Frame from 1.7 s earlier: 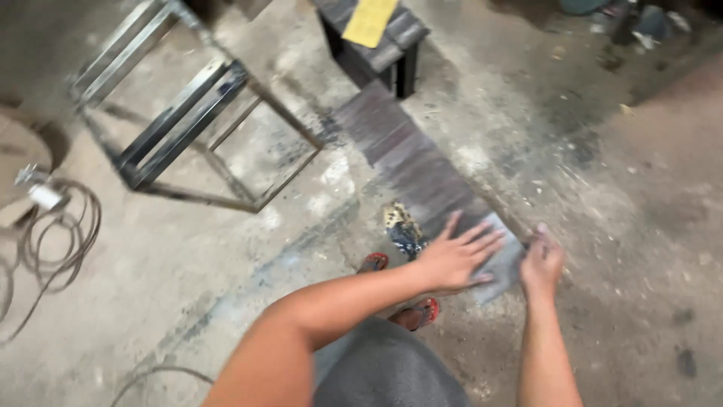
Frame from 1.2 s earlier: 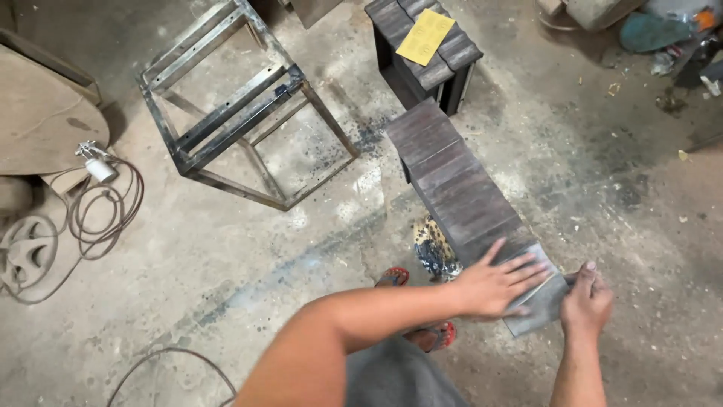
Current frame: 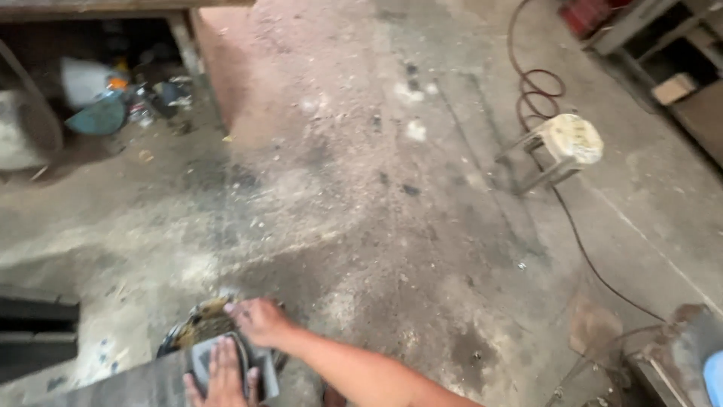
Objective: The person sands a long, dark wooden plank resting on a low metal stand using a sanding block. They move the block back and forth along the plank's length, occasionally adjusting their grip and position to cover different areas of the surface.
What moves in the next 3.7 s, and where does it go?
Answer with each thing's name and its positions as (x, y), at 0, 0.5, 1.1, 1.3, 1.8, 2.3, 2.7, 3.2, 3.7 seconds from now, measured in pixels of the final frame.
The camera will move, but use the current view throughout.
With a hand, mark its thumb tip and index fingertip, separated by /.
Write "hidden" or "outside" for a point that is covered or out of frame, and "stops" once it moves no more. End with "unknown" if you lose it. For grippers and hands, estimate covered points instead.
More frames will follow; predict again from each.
grey folded sandpaper pad: (229, 362) (232, 380) (229, 372) (228, 353) (239, 394) (233, 398) (237, 396) (228, 377) (231, 391)
left hand: (258, 369)/(230, 341) (269, 384)/(234, 357) (272, 367)/(234, 342) (270, 357)/(235, 328) (278, 392)/(243, 360) (272, 397)/(235, 374) (276, 397)/(239, 372) (269, 373)/(236, 348) (269, 396)/(234, 362)
right hand: (226, 305)/(249, 325) (242, 305)/(231, 304) (263, 289)/(252, 286) (247, 279)/(260, 289) (244, 278)/(260, 293) (244, 269)/(264, 284) (246, 267)/(264, 269) (253, 306)/(245, 302) (243, 295)/(260, 311)

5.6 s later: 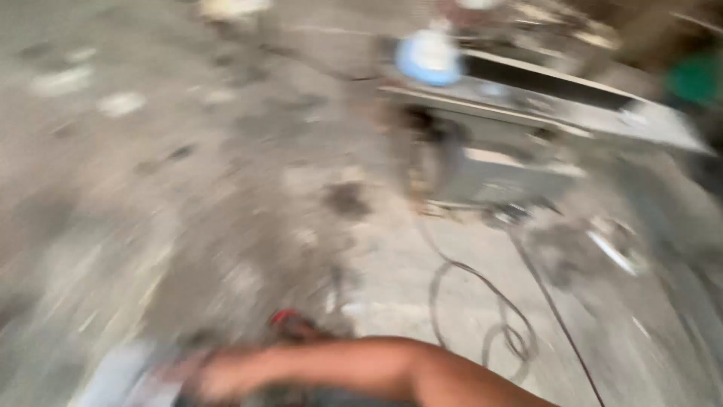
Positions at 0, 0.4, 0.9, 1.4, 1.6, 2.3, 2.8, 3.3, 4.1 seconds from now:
grey folded sandpaper pad: hidden (193, 350) (170, 369) (194, 372) (204, 385) (192, 367) (187, 366) (192, 380) (196, 378)
left hand: outside/(181, 370) outside (112, 392)/outside (110, 390)/(97, 406) (105, 390)/outside (107, 390)/outside (110, 392)/outside (105, 392)/outside (108, 391)/(93, 406)
right hand: (200, 392)/(155, 379) (222, 370)/(176, 357) outside/(145, 376) (219, 396)/(168, 382) outside/(184, 391) (221, 384)/(174, 376) (211, 393)/(170, 371) (217, 399)/(167, 380) (207, 404)/(183, 378)

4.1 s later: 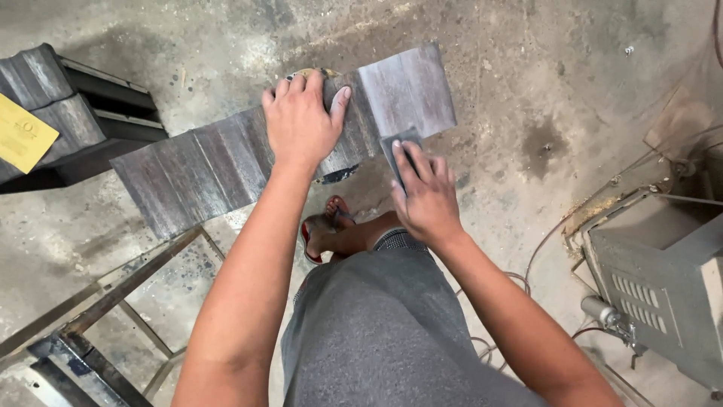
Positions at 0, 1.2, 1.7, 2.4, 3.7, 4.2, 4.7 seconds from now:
grey folded sandpaper pad: (404, 156) (405, 153) (406, 133) (417, 166) (414, 132) (411, 128) (492, 186)
left hand: (347, 89)/(319, 86) (349, 92)/(321, 92) (347, 93)/(321, 93) (349, 92)/(322, 92) (348, 85)/(320, 89) (349, 86)/(321, 92) (435, 205)/(424, 149)
right hand: (391, 183)/(396, 144) (398, 184)/(396, 149) (393, 160)/(394, 124) (410, 192)/(405, 157) (400, 161)/(403, 125) (398, 159)/(399, 123) (509, 186)/(497, 177)

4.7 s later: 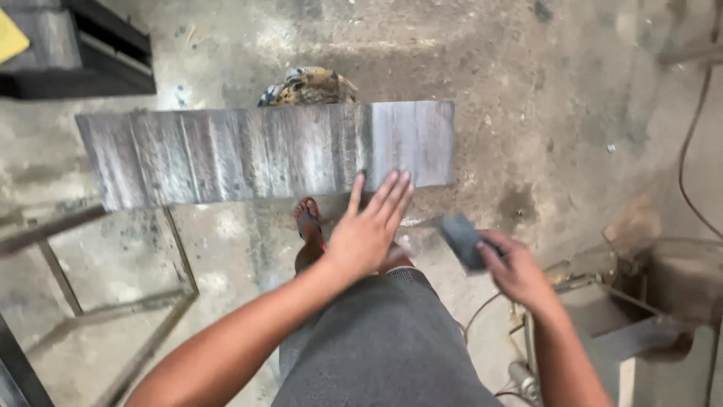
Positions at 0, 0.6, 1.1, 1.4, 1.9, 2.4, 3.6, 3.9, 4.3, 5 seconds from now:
grey folded sandpaper pad: (464, 242) (455, 208) (440, 264) (398, 180) (399, 178) (401, 182) (394, 179) (405, 182) (403, 174) (406, 208)
left hand: (407, 245)/(413, 188) (417, 212)/(407, 165) (462, 271)/(445, 220) (414, 205)/(398, 165) (417, 202)/(403, 161) (422, 206)/(403, 166) (422, 200)/(396, 188) (432, 196)/(400, 164) (432, 188)/(400, 154) (430, 226)/(409, 190)
right hand: (480, 247)/(472, 235) (466, 204)/(463, 193) (460, 276)/(445, 268) (405, 72)/(403, 33) (380, 75)/(409, 90) (381, 73)/(415, 97) (381, 72)/(413, 95) (380, 72)/(414, 95) (381, 72)/(418, 95) (383, 70)/(420, 91)

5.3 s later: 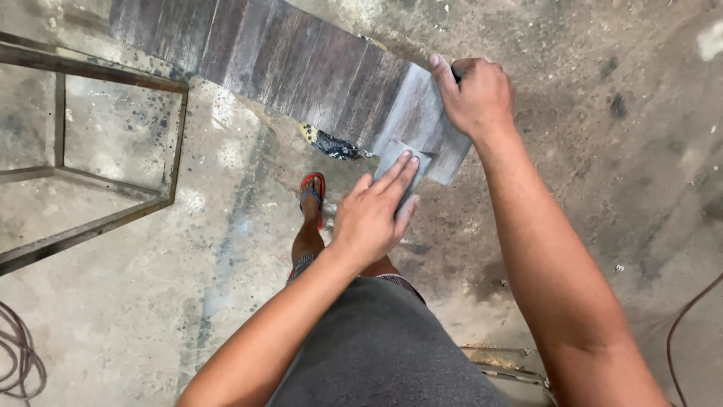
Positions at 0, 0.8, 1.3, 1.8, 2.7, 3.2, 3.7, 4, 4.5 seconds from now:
grey folded sandpaper pad: (402, 167) (403, 177) (404, 169) (410, 164) (406, 157) (408, 157) (407, 158) (401, 230) (413, 241)
left hand: (419, 197)/(417, 157) (420, 199)/(418, 160) (420, 199)/(415, 154) (426, 193)/(423, 149) (419, 189)/(413, 140) (423, 186)/(416, 138) (426, 184)/(417, 139) (400, 258)/(404, 190) (407, 275)/(424, 210)

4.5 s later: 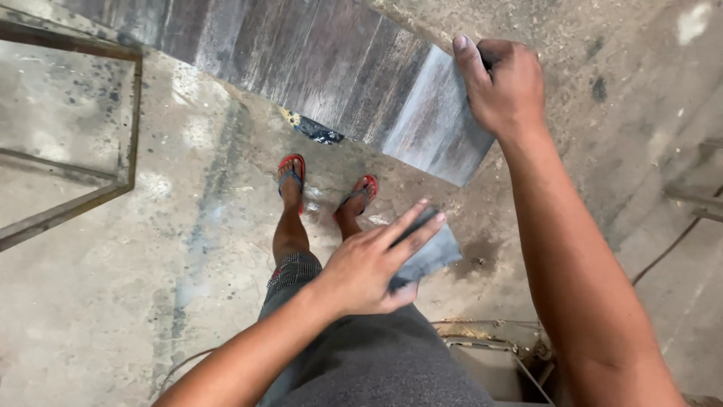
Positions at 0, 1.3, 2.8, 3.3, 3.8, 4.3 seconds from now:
grey folded sandpaper pad: (427, 251) (427, 127) (429, 169) (416, 109) hidden hidden
small dark sanding block: (486, 60) (516, 46) (544, 40) (493, 170) (461, 97) (473, 93)
left hand: (419, 287)/(441, 217) (446, 174)/(452, 105) (408, 203)/(426, 179) (414, 141)/(449, 111) (437, 44)/(396, 55) (427, 43)/(398, 54)
right hand: (459, 38)/(495, 81) (524, 16)/(495, 52) (530, 36)/(528, 18) (468, 184)/(484, 176) (426, 96)/(459, 77) (438, 86)/(468, 67)

